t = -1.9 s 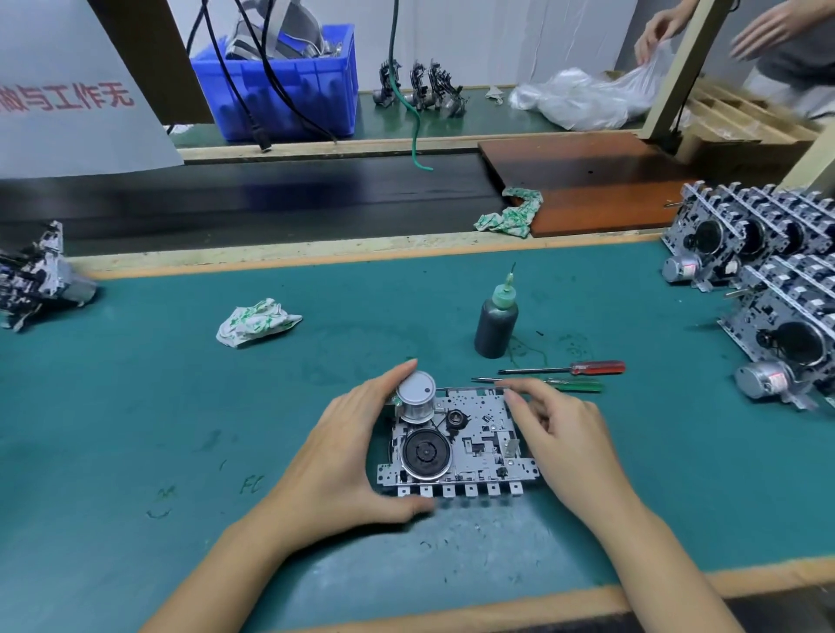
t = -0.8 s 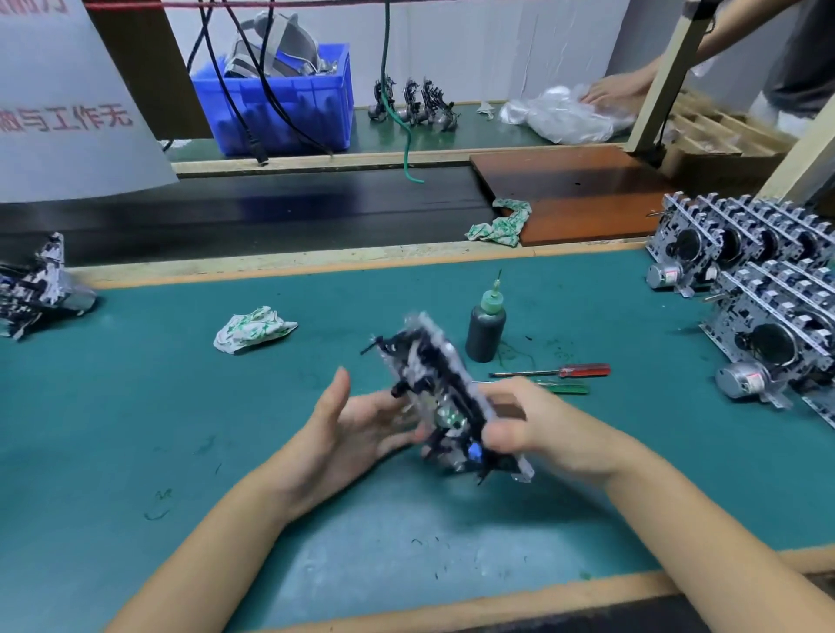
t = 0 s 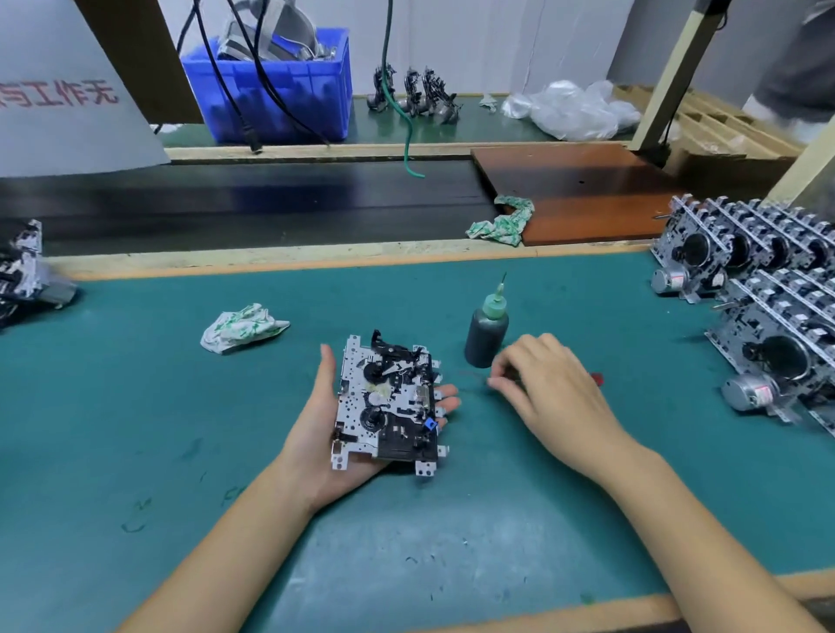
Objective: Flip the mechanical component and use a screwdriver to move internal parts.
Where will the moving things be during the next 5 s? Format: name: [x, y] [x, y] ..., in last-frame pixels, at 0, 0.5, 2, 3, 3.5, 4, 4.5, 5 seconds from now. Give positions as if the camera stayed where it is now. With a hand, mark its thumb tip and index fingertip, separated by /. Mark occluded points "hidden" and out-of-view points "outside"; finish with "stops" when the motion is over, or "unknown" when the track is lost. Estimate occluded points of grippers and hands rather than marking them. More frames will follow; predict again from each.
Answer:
green-handled screwdriver: [532, 429] [513, 447] [504, 455] [514, 470] [522, 469] [520, 472] [528, 468] [530, 469]
left hand: [331, 337]/[431, 376] [356, 341]/[431, 374] [364, 340]/[432, 375] stops
right hand: [486, 375]/[494, 375] [439, 388]/[456, 434] [427, 407]/[471, 464] [434, 407]/[472, 470] [430, 405]/[471, 463] [431, 411]/[466, 469] [429, 407]/[484, 461] [430, 406]/[489, 468]

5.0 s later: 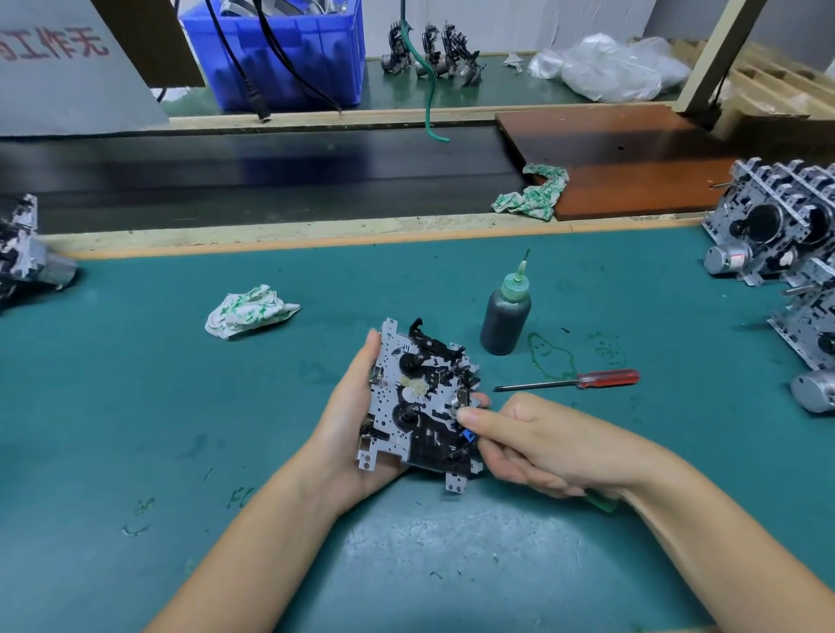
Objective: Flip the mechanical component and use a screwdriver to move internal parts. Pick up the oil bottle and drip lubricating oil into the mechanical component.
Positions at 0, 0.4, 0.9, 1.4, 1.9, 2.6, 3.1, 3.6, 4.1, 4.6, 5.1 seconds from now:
metal cassette mechanism: [419, 405] [420, 391] [386, 383] [423, 407] stops
green-handled screwdriver: [581, 491] [569, 443] [546, 399] stops
oil bottle with green nozzle: [506, 316] [506, 316] [506, 316] [530, 297] [578, 326] [572, 333] [571, 334] [571, 334] [583, 305] [557, 314] [558, 320]
left hand: [382, 329]/[458, 369] [344, 316]/[460, 358] [349, 325]/[429, 344] [394, 346]/[472, 369] [395, 343]/[472, 367] [396, 345]/[474, 369] [397, 346]/[471, 368] [394, 345]/[470, 368] [394, 346]/[470, 370] [406, 345]/[483, 367] [408, 345]/[490, 373]
right hand: [455, 404]/[525, 480] [507, 347]/[507, 392] [514, 333]/[520, 338] [510, 305]/[516, 291] [593, 281]/[568, 309] [566, 295]/[577, 326] [567, 296]/[575, 327] [566, 298]/[576, 330] [604, 284]/[576, 286] [535, 320]/[569, 295] [583, 309]/[616, 290]

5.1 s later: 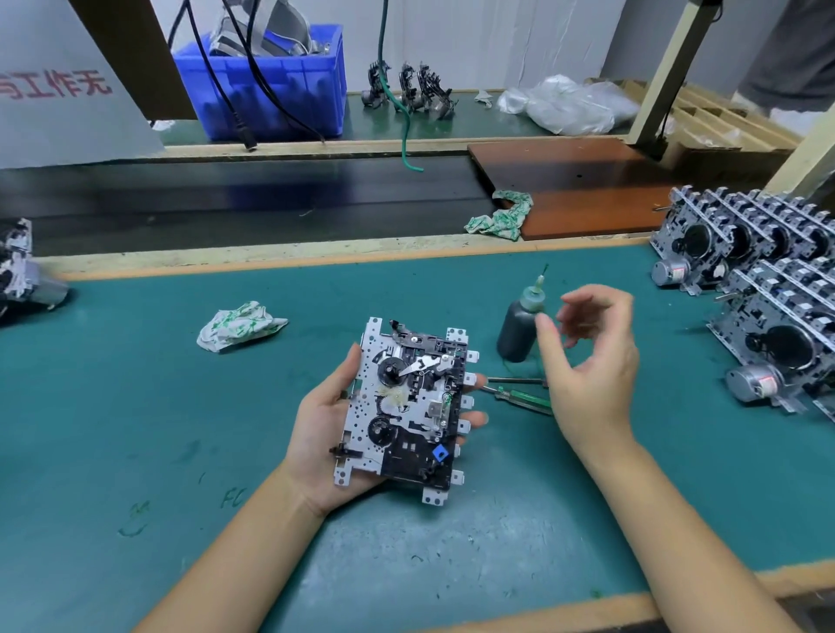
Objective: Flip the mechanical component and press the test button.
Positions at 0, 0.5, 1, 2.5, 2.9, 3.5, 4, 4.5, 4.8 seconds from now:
metal cassette mechanism: [406, 410] [430, 451] [431, 430] [440, 447] [436, 445] [443, 445] [439, 446] stops
left hand: [388, 349]/[463, 374] [437, 367]/[475, 413] [416, 479]/[343, 475] [442, 537]/[365, 526] [441, 494]/[353, 525] [445, 560]/[359, 524] [417, 480]/[344, 516] [414, 483]/[338, 518] [439, 484]/[348, 516]
right hand: [540, 314]/[565, 296] [490, 461]/[496, 414] [466, 479]/[517, 459] [464, 499]/[536, 482] [462, 521]/[533, 489] [463, 494]/[535, 483] [468, 518]/[536, 493] [471, 524]/[535, 494] [470, 503]/[533, 490]

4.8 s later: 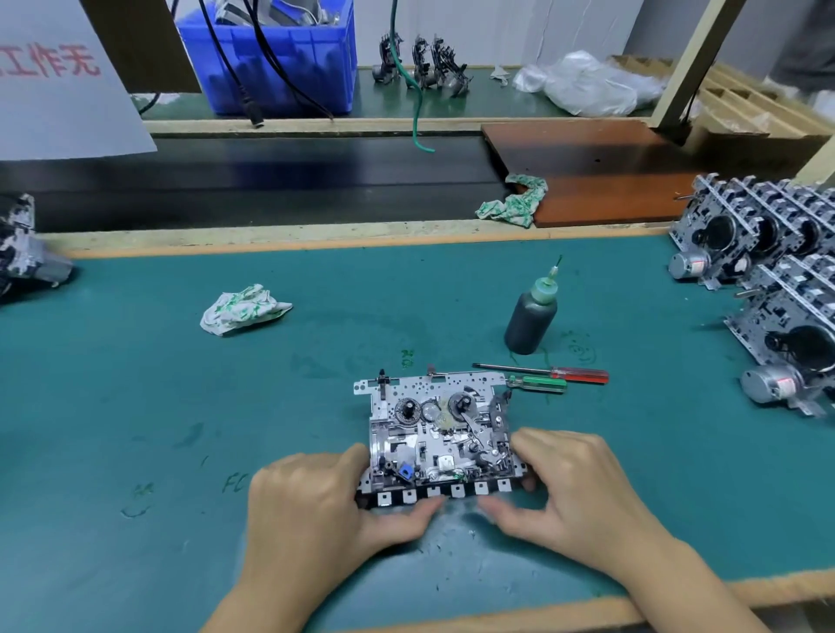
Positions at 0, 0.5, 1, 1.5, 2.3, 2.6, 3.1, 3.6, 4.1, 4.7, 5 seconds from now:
metal cassette mechanism: [438, 437] [442, 445] [436, 431] [438, 432] [451, 438] [450, 434] [450, 432] [450, 439] [452, 439] [444, 439] [474, 421]
left hand: [441, 480]/[349, 506] [440, 569]/[362, 517] [366, 440]/[359, 482] [358, 394]/[353, 406] [453, 403]/[467, 392] [451, 398]/[471, 391] [452, 390]/[470, 384] [451, 402]/[468, 395] [451, 398]/[469, 393] [409, 407]/[416, 398] [456, 383]/[437, 389]
right hand: [472, 498]/[537, 487] [462, 498]/[539, 491] [494, 436]/[534, 485] [492, 429]/[524, 432] [450, 450]/[453, 403] [474, 464]/[469, 385] [471, 463]/[471, 405] [449, 454]/[457, 407] [484, 446]/[517, 449] [410, 412]/[454, 402] [453, 385]/[506, 397]

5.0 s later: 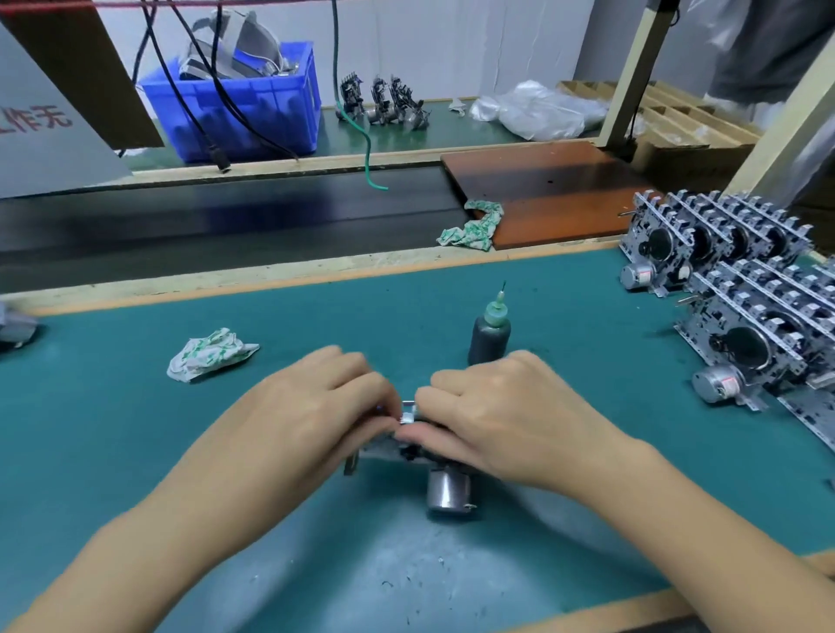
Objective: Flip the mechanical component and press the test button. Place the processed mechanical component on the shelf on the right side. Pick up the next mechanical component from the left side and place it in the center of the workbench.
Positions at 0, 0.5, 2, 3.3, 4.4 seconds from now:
metal cassette mechanism: [420, 450] [635, 225] hidden [619, 252] [619, 252]
metal cassette mechanism: hidden hidden hidden [410, 424] [416, 464]
left hand: [400, 415]/[390, 421] [626, 165]/[617, 152] [22, 452]/[29, 430] [417, 443]/[408, 452] [398, 532]/[384, 387]
right hand: [404, 416]/[459, 422] [614, 172]/[683, 200] outside/[3, 451] [471, 400]/[457, 425] [469, 430]/[464, 447]

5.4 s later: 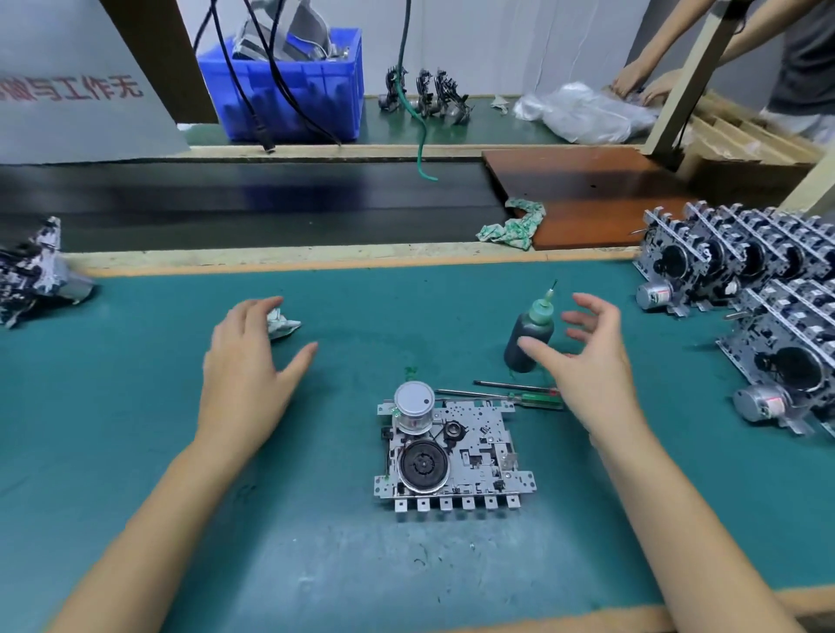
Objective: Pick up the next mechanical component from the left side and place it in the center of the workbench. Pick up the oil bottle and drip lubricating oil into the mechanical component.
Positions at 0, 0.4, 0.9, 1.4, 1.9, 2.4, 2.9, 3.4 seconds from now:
metal cassette mechanism: [453, 453] [453, 453] [453, 453] [453, 453] [453, 453] [459, 452] [407, 359] [381, 378]
oil bottle with green nozzle: [530, 337] [527, 316] [495, 350] [491, 363] [531, 347] [545, 335] [543, 317] [503, 334]
crumpled green-stained tissue: [277, 322] [343, 327] [416, 322] [414, 345] [350, 321] [360, 298] stops
left hand: [311, 344]/[278, 303] [340, 302]/[351, 317] [395, 349]/[410, 319] [410, 347]/[403, 352] [347, 322]/[344, 323] [478, 429]/[449, 368] [431, 338]/[472, 330] [407, 385]/[377, 467]
right hand: [520, 337]/[567, 295] [502, 319]/[512, 289] [460, 361]/[478, 332] [457, 374]/[472, 346] [502, 354]/[519, 335] [526, 335]/[544, 304] [535, 317]/[537, 293] [519, 286]/[487, 320]

